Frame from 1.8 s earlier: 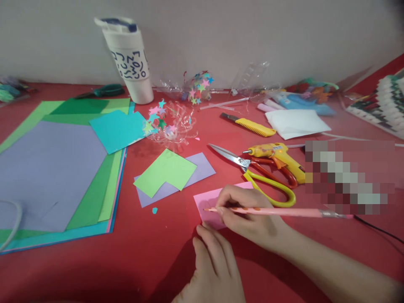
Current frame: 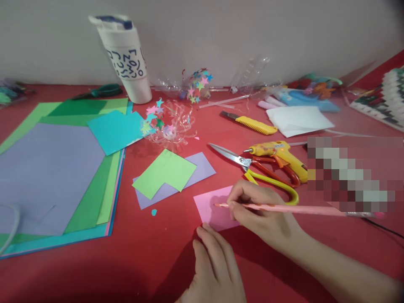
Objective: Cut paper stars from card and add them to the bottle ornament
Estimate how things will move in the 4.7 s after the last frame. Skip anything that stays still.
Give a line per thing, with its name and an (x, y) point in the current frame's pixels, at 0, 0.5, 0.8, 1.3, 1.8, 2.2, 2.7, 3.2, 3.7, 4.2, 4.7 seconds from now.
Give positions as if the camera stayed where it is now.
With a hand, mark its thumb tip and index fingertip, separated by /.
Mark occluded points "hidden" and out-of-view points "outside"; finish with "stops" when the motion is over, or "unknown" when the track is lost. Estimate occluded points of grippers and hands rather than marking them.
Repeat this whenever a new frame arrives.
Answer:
pink pencil: (294, 210) (294, 202) (301, 212) (301, 218) (298, 223) (297, 228) (293, 224) (297, 224) (295, 228) (292, 225) (288, 198)
right hand: (232, 202)/(237, 212) (237, 201)/(240, 211) (233, 201)/(238, 212) (234, 206)/(236, 217) (229, 211)/(233, 222) (228, 215)/(232, 227) (227, 214)/(232, 224) (230, 214)/(233, 224) (228, 218)/(232, 230) (227, 216)/(231, 226) (226, 195)/(231, 204)

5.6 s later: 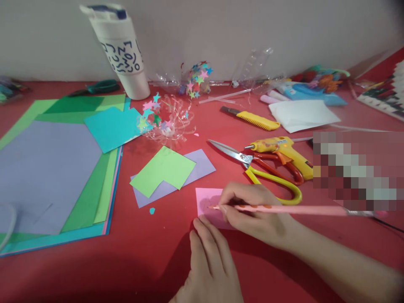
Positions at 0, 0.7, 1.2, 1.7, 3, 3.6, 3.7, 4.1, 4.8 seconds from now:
pink pencil: (294, 210) (292, 235) (294, 237) hidden (300, 209) (294, 209) (296, 210) (296, 208) (299, 209)
right hand: (227, 208)/(228, 218) (217, 216)/(218, 225) (222, 214)/(222, 223) unknown

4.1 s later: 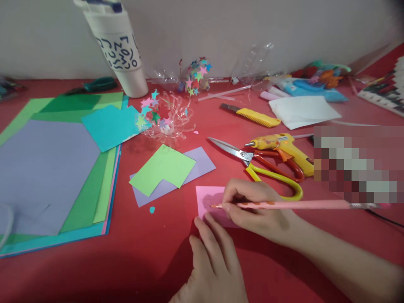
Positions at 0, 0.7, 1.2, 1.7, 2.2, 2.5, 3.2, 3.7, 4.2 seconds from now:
pink pencil: (298, 205) (302, 206) (298, 206) (302, 206) (288, 195) (286, 194) (324, 198) (322, 222) (309, 218)
left hand: (224, 257)/(218, 229) (227, 258)/(218, 229) (225, 256)/(218, 228) (222, 257)/(217, 227) (222, 258)/(217, 230) (220, 253)/(219, 229) (219, 253)/(226, 226) (224, 253)/(222, 231) (220, 258)/(223, 229)
right hand: (230, 206)/(233, 214) (231, 206)/(236, 212) (230, 208)/(233, 214) (233, 207)/(238, 214) (228, 201)/(232, 204) (225, 197)/(229, 198) (244, 186)/(239, 190) (242, 207)/(237, 213) (238, 208)/(233, 215)

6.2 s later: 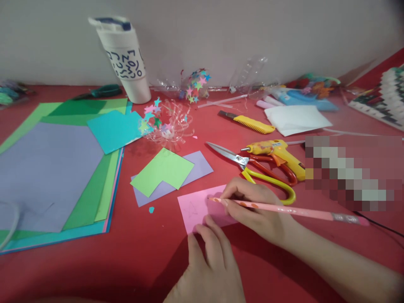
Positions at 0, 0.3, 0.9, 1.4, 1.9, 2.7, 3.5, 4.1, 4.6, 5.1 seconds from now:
pink pencil: (287, 210) (288, 207) (293, 213) (299, 213) (302, 214) (303, 215) (288, 219) (285, 221) (294, 221) (301, 219)
right hand: (225, 199)/(227, 208) (224, 197)/(229, 207) (227, 201)/(230, 209) (233, 205)/(237, 213) (235, 208)/(240, 216) (236, 207)/(240, 217) (224, 207)/(224, 215) (219, 206)/(220, 215) (223, 204)/(230, 214) (231, 201)/(236, 211)

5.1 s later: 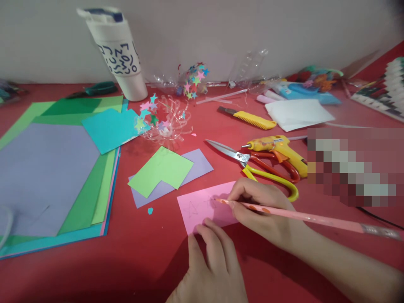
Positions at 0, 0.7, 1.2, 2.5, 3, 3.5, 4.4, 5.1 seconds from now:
pink pencil: (306, 218) (308, 218) (305, 226) (302, 225) (310, 217) (284, 223) (269, 210) (285, 218)
right hand: (232, 200)/(237, 210) (235, 199)/(239, 210) (235, 210)/(237, 220) (229, 211)/(230, 222) (236, 189)/(233, 193) (236, 186)/(222, 182) (245, 190)/(227, 182) (248, 184)/(234, 178)

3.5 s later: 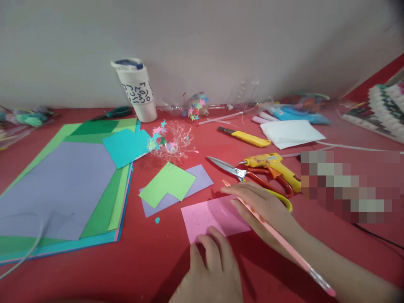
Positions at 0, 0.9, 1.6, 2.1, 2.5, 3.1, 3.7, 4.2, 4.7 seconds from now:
pink pencil: (275, 233) (264, 222) (276, 229) (278, 218) (268, 205) (205, 205) (205, 212) (252, 250) (276, 227)
pink card: (215, 219) (215, 219) (216, 214) (200, 197) (212, 230) (213, 246) stops
light green notched card: (168, 183) (168, 183) (168, 183) (168, 183) (168, 183) (175, 181) (179, 184) (208, 203) (230, 224)
right hand: (233, 199)/(221, 195) (243, 203)/(226, 195) (244, 197)/(231, 192) (252, 188)/(238, 187) (243, 182)/(232, 177) (190, 201)/(182, 186) (185, 207)/(185, 196) (225, 221)/(224, 224) (229, 201)/(227, 206)

